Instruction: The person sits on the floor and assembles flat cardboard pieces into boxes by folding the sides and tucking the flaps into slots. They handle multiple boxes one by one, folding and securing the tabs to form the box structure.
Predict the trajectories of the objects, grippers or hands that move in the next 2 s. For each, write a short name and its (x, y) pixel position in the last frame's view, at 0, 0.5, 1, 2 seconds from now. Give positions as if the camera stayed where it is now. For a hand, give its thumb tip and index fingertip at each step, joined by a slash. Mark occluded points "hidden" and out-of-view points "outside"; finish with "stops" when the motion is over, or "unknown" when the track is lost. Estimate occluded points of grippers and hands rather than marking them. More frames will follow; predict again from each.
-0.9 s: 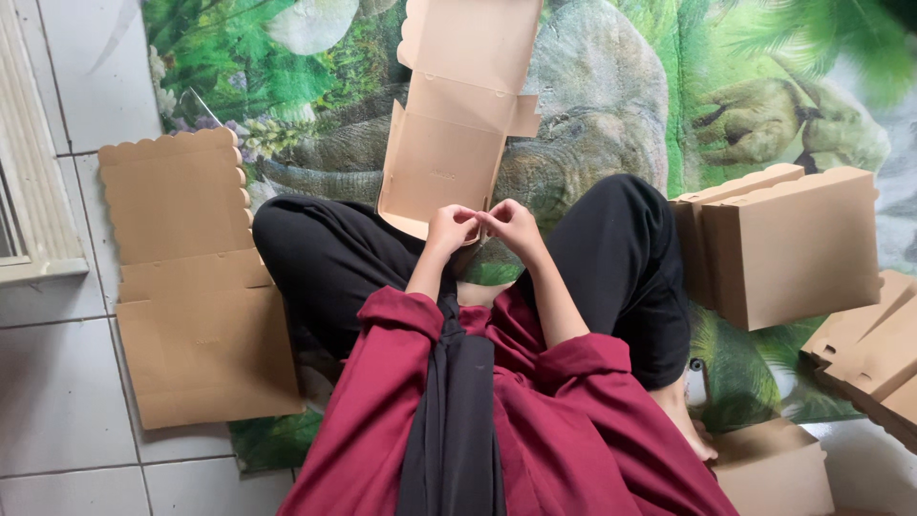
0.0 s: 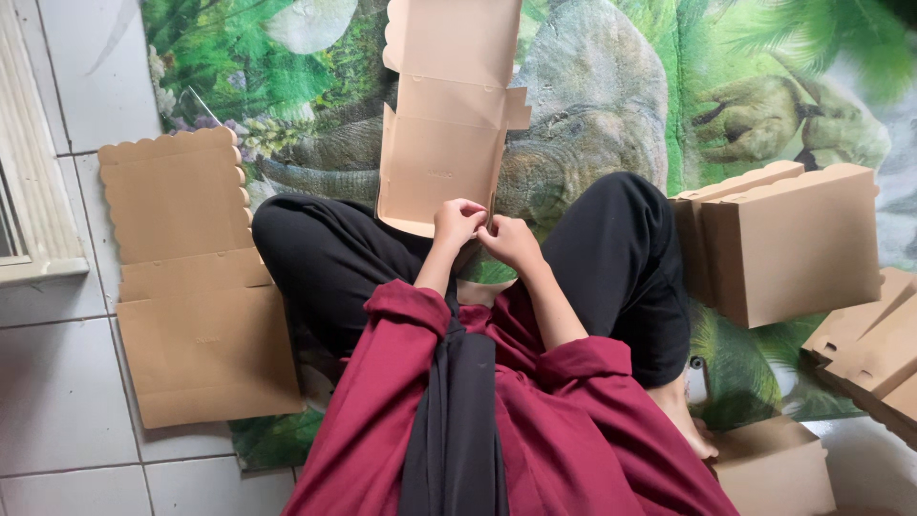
left hand: (483, 214)/(483, 209) (477, 206)/(480, 200) (270, 213)/(268, 199) (259, 226)/(257, 219)
right hand: (477, 231)/(492, 240) (481, 216)/(496, 230) (486, 214)/(495, 225) (476, 206)/(497, 222)

